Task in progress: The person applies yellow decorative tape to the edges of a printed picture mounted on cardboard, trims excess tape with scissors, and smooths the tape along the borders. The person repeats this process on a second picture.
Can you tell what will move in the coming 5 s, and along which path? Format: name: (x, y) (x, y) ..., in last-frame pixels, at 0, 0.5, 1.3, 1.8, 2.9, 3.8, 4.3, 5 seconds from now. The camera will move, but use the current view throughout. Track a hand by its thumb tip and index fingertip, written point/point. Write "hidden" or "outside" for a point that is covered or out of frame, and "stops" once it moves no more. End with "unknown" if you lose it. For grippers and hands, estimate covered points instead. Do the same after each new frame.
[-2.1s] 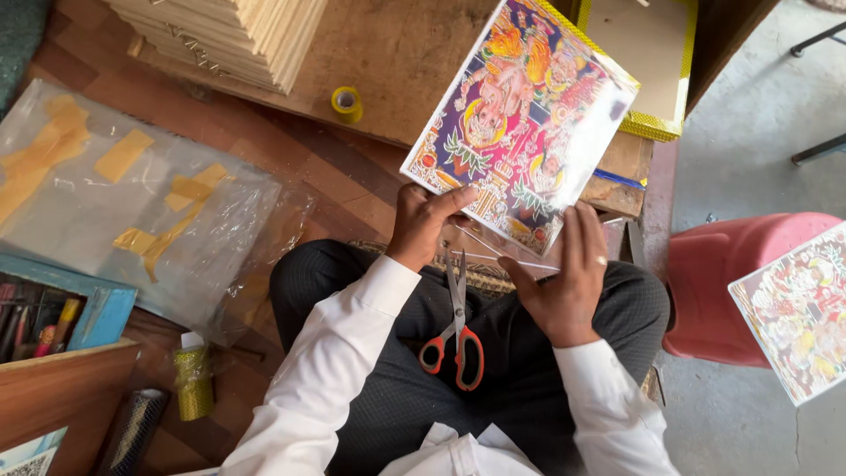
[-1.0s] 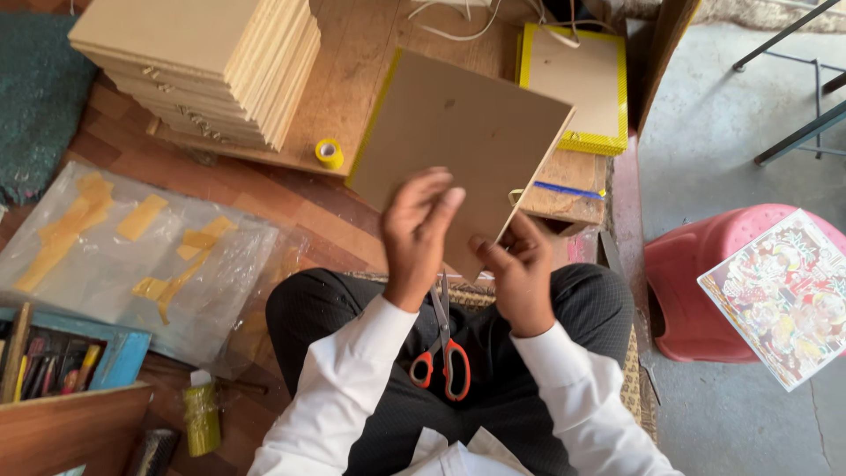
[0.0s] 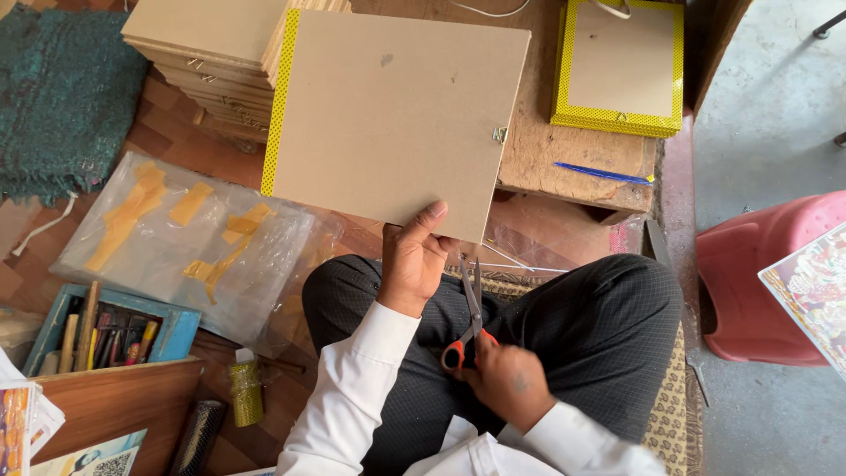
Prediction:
board with colorful deity picture: (394, 122) (385, 109) (382, 117) (368, 114) (393, 132) (408, 144) (409, 146) (425, 151)
orange-handled scissors: (473, 325) (479, 324) (468, 333) (499, 293) (492, 297) (490, 275) (488, 273) (499, 268)
left hand: (435, 207)/(435, 194) (439, 205)/(439, 185) (438, 197)/(439, 181) (442, 201)/(441, 187) (443, 215)/(448, 201) (445, 230)/(450, 212) (442, 231)/(448, 214) (443, 247)/(454, 234)
right hand: (464, 367)/(483, 343) (469, 356)/(480, 348) (482, 341)/(457, 346) (501, 348)/(479, 278) (472, 325)/(483, 271) (463, 309)/(481, 253) (459, 308)/(481, 253) (465, 299)/(494, 241)

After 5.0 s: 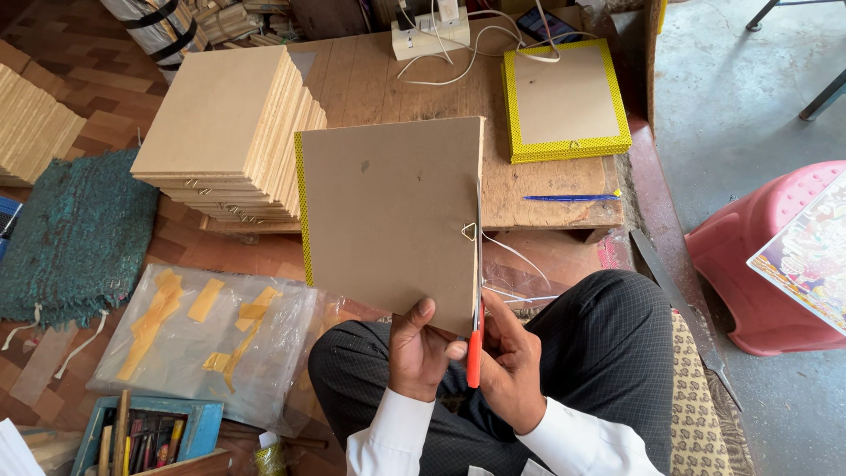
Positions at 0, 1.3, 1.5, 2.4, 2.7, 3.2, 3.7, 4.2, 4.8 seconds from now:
board with colorful deity picture: (391, 218) (402, 231) (406, 232) (418, 241) (413, 249) (411, 245) (399, 228) (366, 198) (371, 209)
orange-handled scissors: (477, 311) (494, 281) (494, 280) (507, 258) (510, 249) (501, 293) (476, 329) (479, 328) (485, 333)
left hand: (424, 301)/(434, 286) (431, 323)/(436, 289) (431, 322)/(437, 290) (433, 326)/(434, 292) (427, 334)/(429, 305) (407, 313)/(414, 293) (390, 300)/(393, 278) (358, 296)/(360, 269) (375, 316)/(377, 277)
right hand: (450, 347)/(469, 286) (461, 324)/(490, 262) (458, 322)/(487, 260) (475, 296)/(497, 246) (479, 287)/(499, 237) (483, 307)/(494, 277) (486, 348)/(484, 342) (463, 322)/(466, 304) (537, 184)/(507, 178)

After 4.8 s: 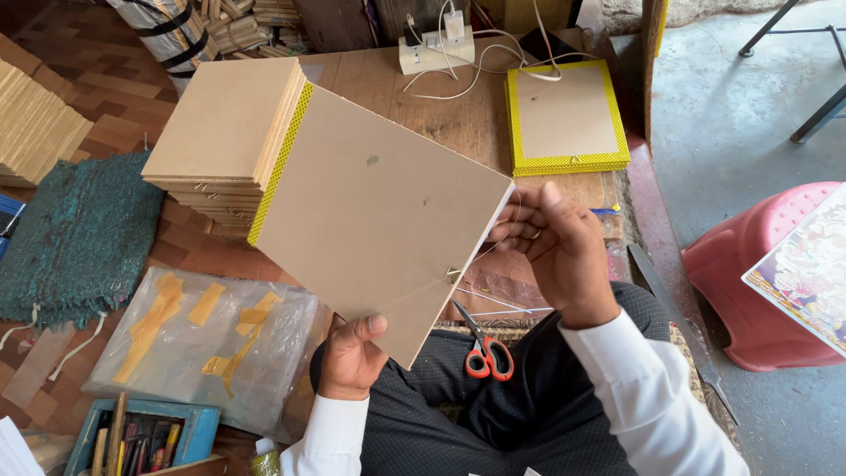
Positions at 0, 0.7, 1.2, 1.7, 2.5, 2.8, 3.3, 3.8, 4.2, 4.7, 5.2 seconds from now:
board with colorful deity picture: (377, 218) (367, 218) (447, 143) (441, 201) (440, 195) stops
small roll of yellow tape: (345, 220) (345, 220) (345, 220) (345, 220) (345, 220) (345, 220) (345, 220) (345, 220) (345, 222) (405, 234) (441, 270)
left hand: (377, 324)/(380, 286) (371, 321)/(371, 293) (406, 250)/(401, 237) (418, 257)/(421, 245) (423, 267)/(417, 248) (424, 269)/(414, 246) (428, 265)/(414, 246) (429, 262)/(416, 247) (371, 239)/(345, 226) (407, 254)/(404, 237) (451, 290)/(450, 275)
right hand: (540, 199)/(510, 192) (495, 294)/(492, 241) (482, 233)/(482, 216) (473, 259)/(459, 238) (492, 254)/(496, 232) (448, 252)/(454, 219) (475, 256)/(467, 228) (477, 250)/(471, 235) (464, 274)/(466, 251) (466, 258)/(463, 246) (467, 272)/(463, 267)

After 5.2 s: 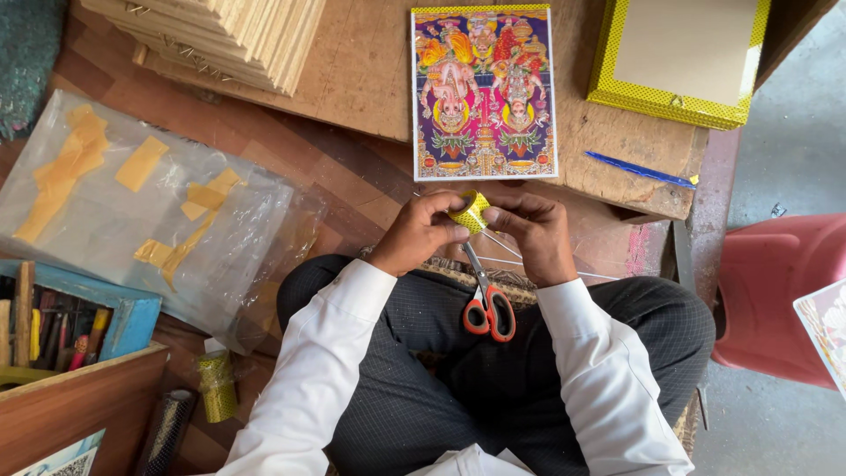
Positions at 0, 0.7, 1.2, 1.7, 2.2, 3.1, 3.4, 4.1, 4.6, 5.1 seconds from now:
small roll of yellow tape: (469, 212) (464, 209) (463, 215) (465, 221) (468, 219) (404, 201) stops
left hand: (470, 232)/(473, 213) (478, 235)/(466, 212) (477, 244)/(463, 222) (478, 228)/(475, 211) (481, 221)/(468, 203) (422, 192)/(403, 186) (421, 187)/(412, 188) stops
right hand: (494, 213)/(489, 203) (490, 211)/(488, 200) (487, 214)/(490, 209) (493, 209)/(496, 205) (494, 211)/(490, 212) (554, 188)/(552, 196) (557, 185)/(555, 195) stops

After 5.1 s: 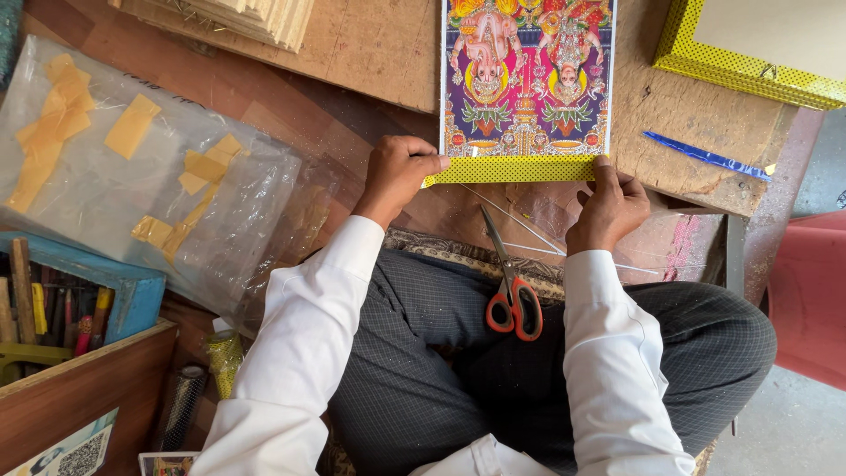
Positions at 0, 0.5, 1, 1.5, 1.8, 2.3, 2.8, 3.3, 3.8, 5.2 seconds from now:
board with colorful deity picture: (526, 69) (526, 70) (526, 70) (527, 66) (527, 54) (528, 58) (536, 73) (538, 76) (540, 73) (540, 80)
orange-handled scissors: (509, 282) (509, 282) (509, 282) (509, 282) (509, 282) (509, 282) (509, 282) (509, 282) (513, 278) (496, 269)
small roll of yellow tape: (427, 177) (426, 177) (426, 175) (429, 174) (426, 174) (429, 175) (455, 200) (464, 199) (469, 200) (464, 208)
left hand: (446, 159)/(438, 159) (446, 159)/(437, 161) (446, 158)/(436, 159) (442, 156)/(439, 160) (446, 153)/(444, 155) (449, 153)/(447, 155) (474, 172)/(472, 172) (479, 182)/(489, 146) stops
right hand: (604, 159)/(602, 173) (603, 159)/(602, 174) (603, 159)/(602, 174) (607, 159)/(609, 175) (604, 153)/(618, 156) (536, 187)/(555, 148) (580, 156)/(610, 135) (545, 164)/(598, 141) (506, 299)/(526, 268) (500, 292)/(493, 266)

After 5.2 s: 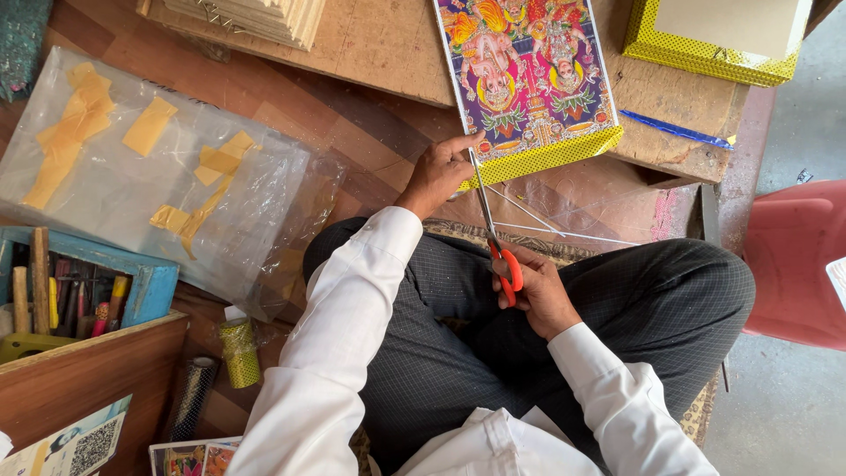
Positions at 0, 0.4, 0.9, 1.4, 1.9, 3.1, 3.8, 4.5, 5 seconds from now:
board with colorful deity picture: (524, 73) (522, 69) (523, 74) (526, 72) (526, 72) (584, 110) (591, 163) (606, 163) (595, 165)
orange-handled scissors: (494, 241) (494, 242) (494, 252) (517, 219) (508, 219) (525, 214) stops
small roll of yellow tape: (463, 182) (462, 183) (458, 179) (394, 61) (380, 58) stops
left hand: (469, 167)/(482, 131) (468, 168)/(481, 130) (459, 163)/(474, 131) (407, 68)/(385, 7) (483, 113)/(481, 119) (524, 95)/(501, 84) (537, 98)/(534, 106) (548, 94)/(534, 117) (553, 94)/(539, 113)
right hand: (499, 263)/(490, 244) (499, 267)/(492, 244) (489, 277)/(491, 247) (520, 236)/(522, 229) (517, 228)/(509, 210) (690, 114)/(700, 91) (706, 134)/(695, 139) (718, 137)/(745, 110) (587, 116)/(604, 114)

